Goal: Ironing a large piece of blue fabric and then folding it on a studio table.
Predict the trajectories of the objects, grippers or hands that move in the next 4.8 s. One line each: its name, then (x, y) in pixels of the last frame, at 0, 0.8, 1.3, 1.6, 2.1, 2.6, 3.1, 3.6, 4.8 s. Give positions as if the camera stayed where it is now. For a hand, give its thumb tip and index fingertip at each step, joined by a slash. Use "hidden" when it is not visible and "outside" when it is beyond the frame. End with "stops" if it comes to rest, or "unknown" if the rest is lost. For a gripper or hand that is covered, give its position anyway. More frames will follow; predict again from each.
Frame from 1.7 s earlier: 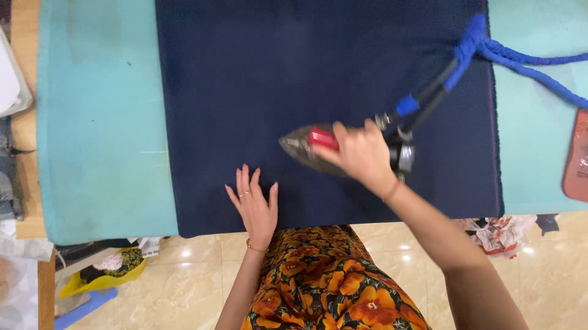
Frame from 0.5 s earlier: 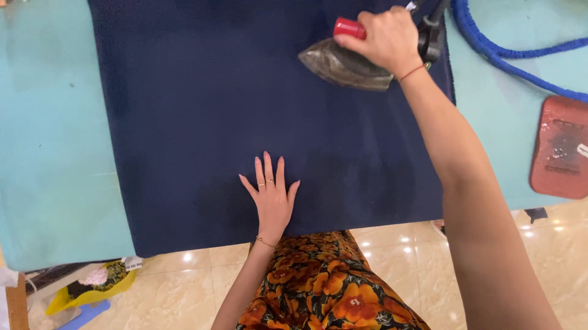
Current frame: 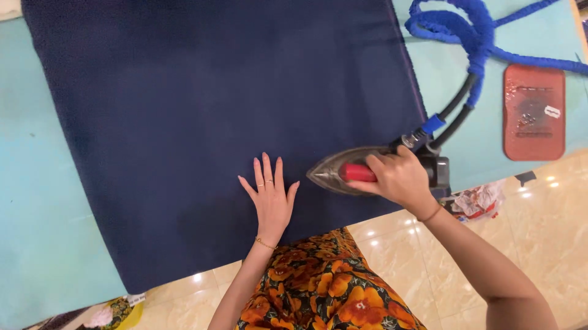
steam iron with red handle: (375, 172) (390, 78) (385, 33) (389, 28) (392, 25) (392, 31) (386, 80) (355, 84) (391, 51)
left hand: (297, 181)/(278, 159) (302, 181)/(283, 158) (301, 176)/(280, 155) (300, 176)/(279, 154) (300, 175)/(278, 154) (294, 176)/(271, 154) (275, 168)/(248, 150) (275, 169)/(247, 151) (265, 171)/(239, 154)
right hand: (349, 182)/(377, 168) (370, 46)/(398, 58) outside/(396, 0) outside outside outside (369, 41)/(396, 55) (329, 47)/(359, 59) (376, 8)/(403, 21)

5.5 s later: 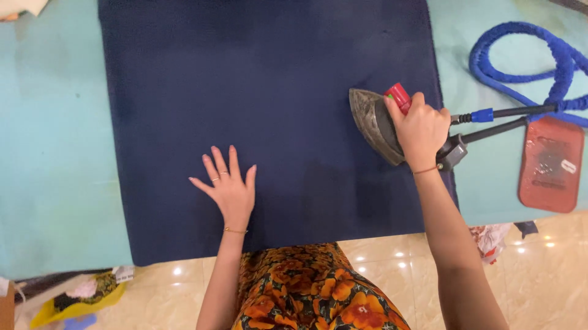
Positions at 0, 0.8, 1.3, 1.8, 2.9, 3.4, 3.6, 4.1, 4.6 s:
steam iron with red handle: (401, 126) (315, 93) (302, 99) (242, 198) (183, 245) (184, 214) (186, 194) (183, 167) (181, 157)
left hand: (254, 167)/(231, 149) (164, 254)/(130, 257) (149, 274)/(164, 281) (152, 273)/(163, 275) (153, 272)/(166, 274) (141, 286)/(149, 278) (166, 270)/(167, 268) (203, 246)/(191, 240) (207, 239)/(193, 233)
right hand: (387, 99)/(412, 113) (285, 80)/(318, 75) (274, 87)/(303, 81) (215, 217)/(237, 191) (150, 261)/(175, 241) (149, 222)/(176, 207) (147, 199)/(178, 184) (143, 164)/(174, 151) (139, 151)/(171, 140)

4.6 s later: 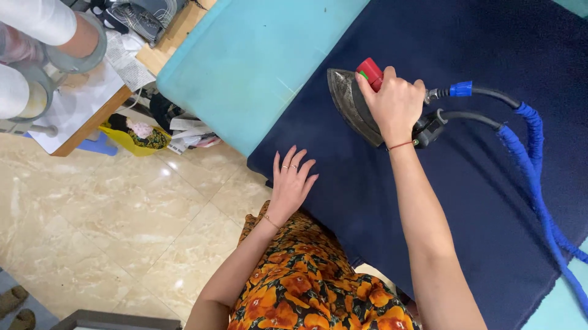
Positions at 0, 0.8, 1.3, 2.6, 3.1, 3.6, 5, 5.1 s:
steam iron with red handle: (377, 105) (396, 82) (417, 62) (378, 174) (395, 121) (408, 92) (362, 151) (361, 150)
left hand: (316, 175)/(313, 162) (321, 159)/(317, 149) (320, 164)/(316, 156) (317, 167)/(315, 166) (327, 185)/(324, 176) (319, 201)/(316, 192) (320, 200)/(315, 200) (320, 200)/(316, 199)
right hand: (358, 74)/(385, 88) (382, 43)/(408, 60) (411, 17)/(435, 36) (350, 156)/(379, 164) (380, 90)/(408, 106) (404, 65)/(428, 72) (346, 128)/(376, 142) (345, 127)/(375, 141)

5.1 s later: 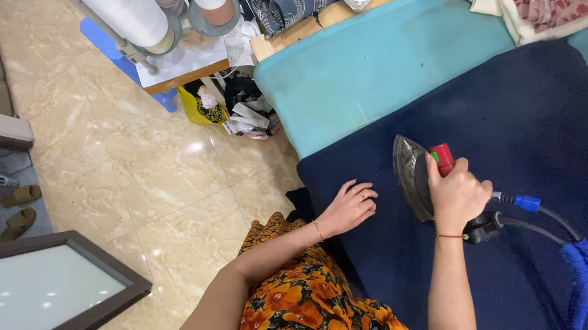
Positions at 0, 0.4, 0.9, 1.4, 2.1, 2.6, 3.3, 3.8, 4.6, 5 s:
steam iron with red handle: (435, 183) (462, 167) (486, 161) (444, 208) (488, 175) (519, 166) (471, 221) (464, 262) (522, 219) (505, 208)
left hand: (373, 212)/(370, 210) (373, 214)/(369, 214) (372, 211)/(375, 194) (309, 165)/(310, 161) (313, 171)/(312, 175) (360, 212)/(360, 204) (380, 216)/(380, 214) (384, 218)/(383, 215) (375, 225)/(382, 204) (372, 270)/(393, 246)
right hand: (430, 157)/(453, 181) (462, 146)/(483, 163) (489, 128)/(512, 149) (426, 180)/(452, 198) (486, 137)/(508, 160) (527, 128)/(548, 149) (458, 190)/(484, 213) (445, 232)/(472, 255) (527, 186)/(546, 213) (511, 190)/(529, 207)

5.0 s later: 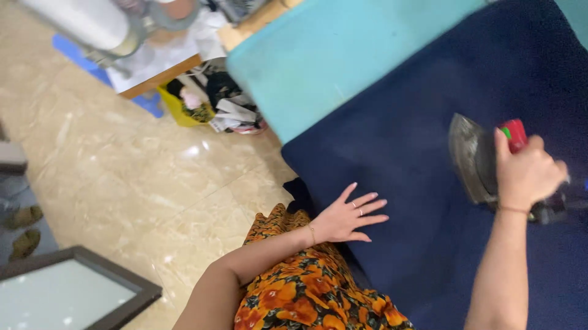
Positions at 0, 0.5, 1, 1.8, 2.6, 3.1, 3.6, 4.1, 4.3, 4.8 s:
steam iron with red handle: (498, 165) (495, 157) (497, 156) (493, 169) (464, 218) (460, 255) (518, 217) (518, 201) (518, 201) (521, 190)
left hand: (369, 243)/(387, 216) (372, 252)/(391, 231) (372, 249)/(392, 226) (383, 226)/(396, 200) (387, 195)/(388, 189) (394, 201)/(400, 188) outside outside outside (371, 211)/(376, 177)
right hand: (501, 145)/(522, 160) (502, 141)/(524, 154) (501, 137)/(523, 150) (488, 135)/(514, 159) (445, 191)/(475, 212) (441, 232)/(466, 253) (512, 188)/(536, 213) (518, 180)/(540, 198) (521, 182)/(543, 199) (525, 178)/(546, 192)

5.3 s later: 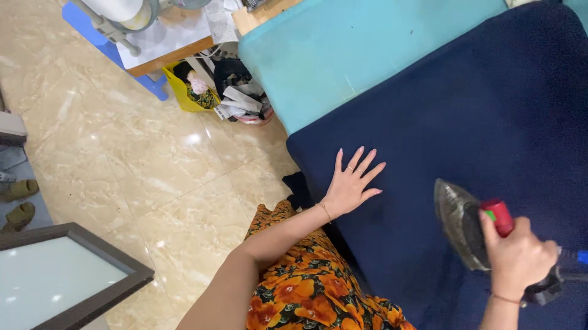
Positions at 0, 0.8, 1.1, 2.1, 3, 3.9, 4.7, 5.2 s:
steam iron with red handle: (487, 235) (531, 200) (526, 202) (529, 208) (486, 244) (491, 236) (532, 214) (479, 243)
left hand: (381, 192)/(385, 164) (382, 194)/(383, 165) (384, 193)/(384, 163) (383, 188)/(384, 158) (382, 188)/(383, 157) (378, 175)/(377, 147) (297, 140)/(293, 135) (302, 148)/(300, 158)
right hand: (491, 223)/(513, 246) (540, 191)/(557, 206) (538, 192)/(552, 207) (536, 200)/(555, 216) (485, 230)/(511, 254) (474, 207)/(505, 232) (539, 184)/(558, 208) (463, 215)/(489, 240)

